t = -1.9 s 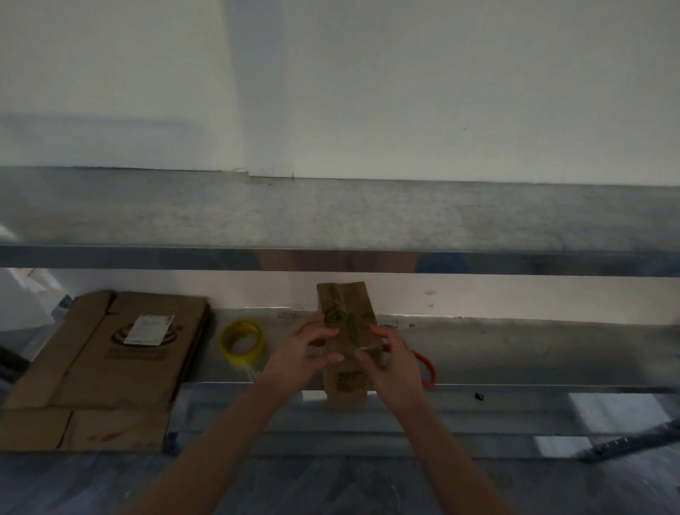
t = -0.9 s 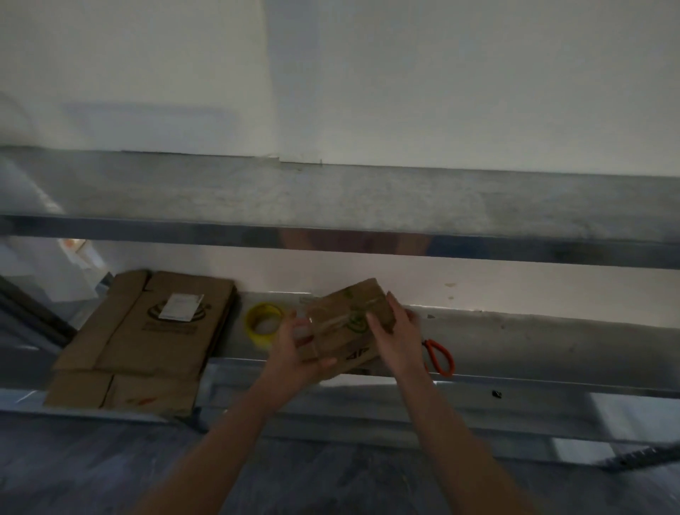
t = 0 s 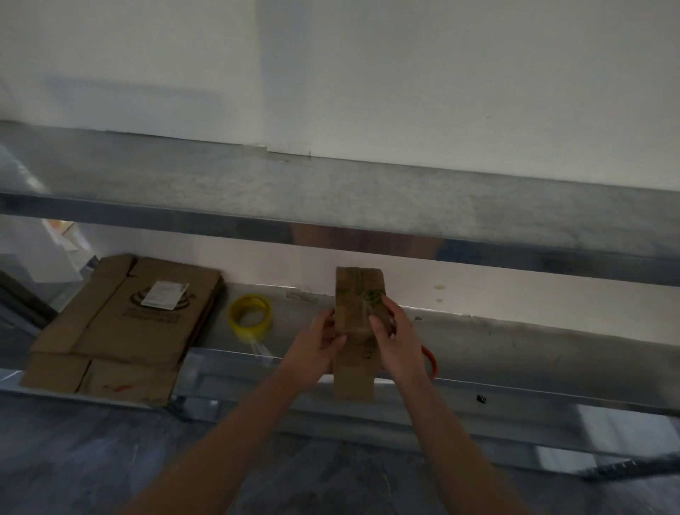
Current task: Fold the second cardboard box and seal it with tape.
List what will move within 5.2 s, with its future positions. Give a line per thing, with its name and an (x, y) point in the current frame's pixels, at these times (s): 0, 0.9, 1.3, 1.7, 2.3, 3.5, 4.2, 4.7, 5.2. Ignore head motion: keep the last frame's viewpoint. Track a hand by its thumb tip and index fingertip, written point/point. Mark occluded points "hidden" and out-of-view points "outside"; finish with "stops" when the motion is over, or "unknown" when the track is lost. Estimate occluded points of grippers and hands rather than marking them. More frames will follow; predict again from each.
small cardboard box with green print: (359, 324) (346, 317) stops
yellow tape roll: (251, 315) (251, 315) (251, 315) (238, 325) (246, 355) (297, 325) (296, 337) (289, 336) (280, 318)
left hand: (347, 334)/(344, 312) (226, 345)/(239, 317) (233, 333)/(248, 313) (230, 337)/(242, 329) (256, 356)/(259, 329) (310, 331)/(309, 313) (307, 338)/(321, 302) (301, 335)/(311, 304) (295, 320)/(297, 304)
right hand: (370, 313)/(381, 295) (251, 361)/(276, 337) (259, 346)/(266, 346) (264, 346)/(265, 348) (310, 363)/(306, 360) (396, 333)/(419, 326) (374, 329)/(375, 319) (348, 311)/(359, 286) (341, 319)/(359, 286)

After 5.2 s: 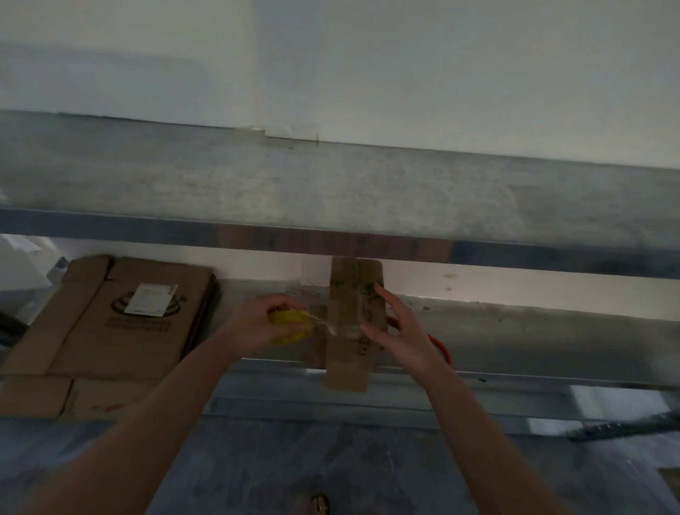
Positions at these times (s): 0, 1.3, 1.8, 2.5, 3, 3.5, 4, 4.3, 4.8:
yellow tape roll: (288, 325) (287, 337) (287, 349) (269, 341) (265, 340) (267, 339) (274, 331) (273, 334) (276, 338)
red-handled scissors: (438, 348) (438, 348) (417, 343) (348, 434) (302, 409) (312, 401) (317, 398) (360, 412) (409, 346)
left hand: (306, 327)/(307, 309) (310, 324)/(308, 321) (302, 331)/(309, 331) (296, 321)/(301, 321) (294, 319)/(297, 321) (297, 319)/(300, 321) (295, 315)/(299, 318) (296, 320)/(298, 321) (295, 323)/(299, 324)
right hand: (357, 323)/(374, 285) (422, 365)/(427, 338) (420, 344)/(427, 346) (335, 445)/(360, 429) (280, 403)/(302, 409) (309, 405)/(302, 401) (313, 396)/(327, 396) (351, 416)/(373, 402) (408, 355)/(431, 352)

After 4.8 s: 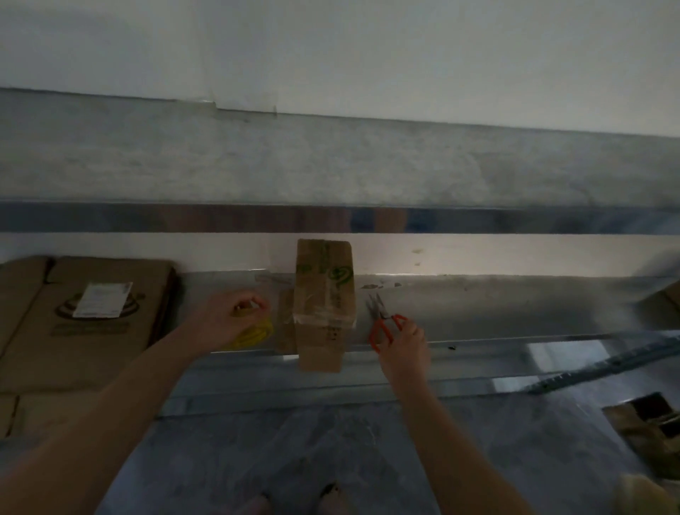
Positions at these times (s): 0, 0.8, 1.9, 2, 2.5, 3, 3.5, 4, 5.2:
yellow tape roll: (249, 327) (244, 335) (203, 308) (202, 305) (186, 311) (196, 316) (207, 316) (203, 308) (208, 312)
left hand: (268, 310)/(272, 310) (269, 314)/(272, 315) (221, 309)/(226, 310) (223, 306)/(227, 307) (216, 328)/(215, 322) (216, 339)/(214, 312) (202, 337)/(217, 324) (210, 342)/(217, 304) (340, 317)/(332, 286)
right hand: (384, 330)/(405, 325) (294, 313)/(312, 283) (235, 326)/(245, 293) (220, 331)/(237, 299) (216, 327)/(229, 303) (215, 339)/(225, 344) (247, 341)/(251, 347) (241, 358)/(255, 354) (342, 329)/(354, 293)

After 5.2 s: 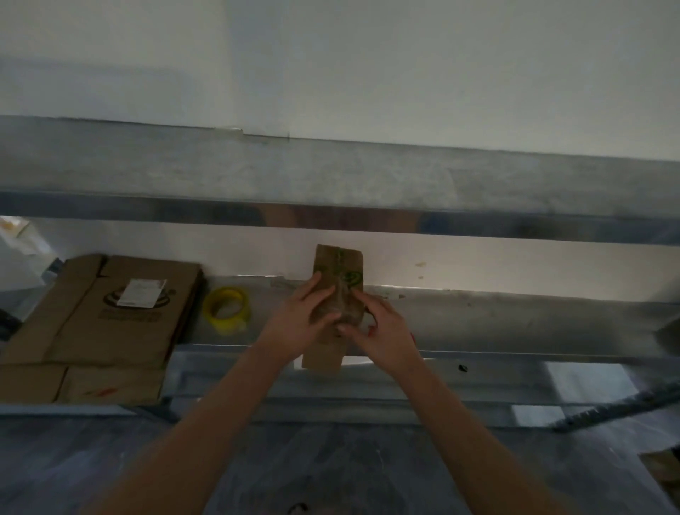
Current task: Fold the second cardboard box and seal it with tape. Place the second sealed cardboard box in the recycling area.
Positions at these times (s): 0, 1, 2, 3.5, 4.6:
small cardboard box with green print: (336, 301) (344, 299) (336, 301) (643, 360) outside
left hand: (336, 312)/(332, 286) (320, 315)/(335, 290) (332, 318)/(325, 291) (512, 384)/(513, 341) outside
right hand: (337, 321)/(351, 293) (363, 316)/(360, 293) (358, 313)/(343, 320) (565, 409)/(639, 383) outside

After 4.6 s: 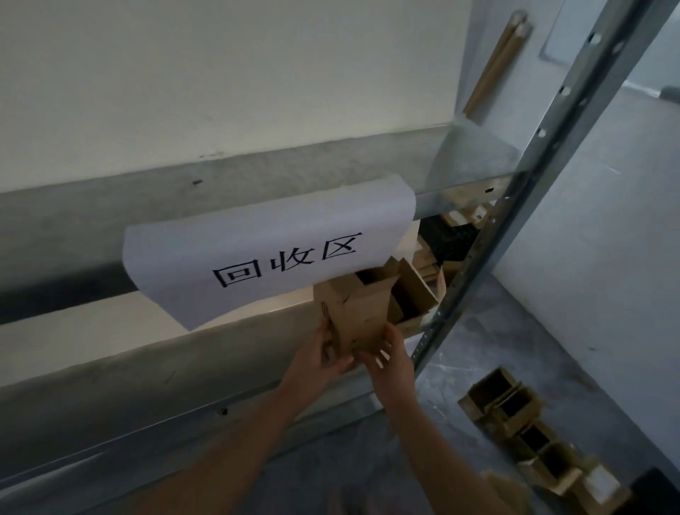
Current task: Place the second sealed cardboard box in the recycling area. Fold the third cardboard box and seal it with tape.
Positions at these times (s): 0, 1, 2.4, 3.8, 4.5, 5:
small cardboard box with green print: (358, 308) (349, 340) hidden hidden hidden hidden
left hand: (356, 358)/(341, 319) (82, 497)/(67, 449) outside outside outside outside
right hand: (361, 354)/(380, 323) (145, 476)/(147, 425) outside outside outside outside

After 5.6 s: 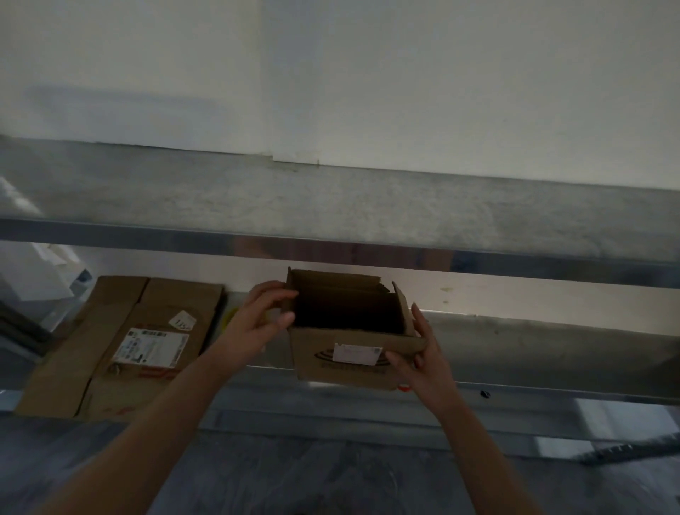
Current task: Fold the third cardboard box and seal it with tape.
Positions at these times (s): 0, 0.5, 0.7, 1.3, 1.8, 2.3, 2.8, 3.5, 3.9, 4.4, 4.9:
cardboard box with black oval logo: (351, 331) (337, 329) (343, 327) (345, 338) (344, 344) (339, 332) (344, 325) (347, 325) (345, 326) (346, 330) (367, 336)
left hand: (293, 314)/(297, 291) (303, 354)/(283, 299) (292, 329)/(287, 301) (297, 364)/(280, 324) (272, 337)/(282, 324) (280, 324)/(290, 313) (310, 344)/(288, 305) (309, 326)/(294, 284) (310, 332)/(308, 302) (315, 326)/(308, 284) (332, 368)/(327, 301)
right hand: (386, 355)/(409, 308) (382, 333)/(390, 322) (381, 350)/(394, 311) (408, 339)/(420, 324) (420, 334)/(410, 329) (409, 339)/(401, 329) (410, 314)/(399, 300) (379, 353)/(399, 301) (373, 345)/(388, 306) (383, 325)/(396, 286) (408, 340)/(408, 309)

